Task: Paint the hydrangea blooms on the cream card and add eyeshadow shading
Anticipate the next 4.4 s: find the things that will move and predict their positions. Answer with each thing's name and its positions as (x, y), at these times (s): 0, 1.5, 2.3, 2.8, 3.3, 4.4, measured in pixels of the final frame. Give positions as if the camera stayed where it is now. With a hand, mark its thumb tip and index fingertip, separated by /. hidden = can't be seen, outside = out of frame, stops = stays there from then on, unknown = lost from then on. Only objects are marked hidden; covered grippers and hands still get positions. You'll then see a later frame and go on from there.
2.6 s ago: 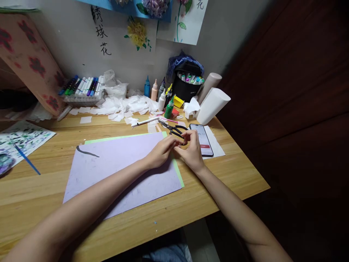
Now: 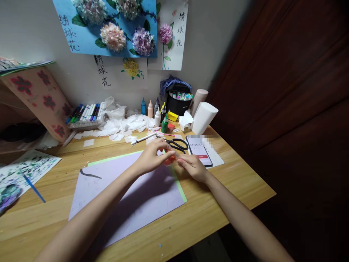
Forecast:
orange clay in clear plastic bag: (171, 158) (174, 159) (166, 151) (171, 145) (170, 153) hidden
left hand: (175, 151)/(172, 157) (183, 162)/(172, 165) (175, 154)/(167, 157) (178, 158)/(172, 162) (171, 160)/(171, 161) (86, 166)/(86, 187)
right hand: (178, 160)/(184, 170) (185, 152)/(185, 159) (177, 161)/(177, 160) (178, 156)/(180, 157) (175, 159)/(178, 161) (152, 151)/(149, 143)

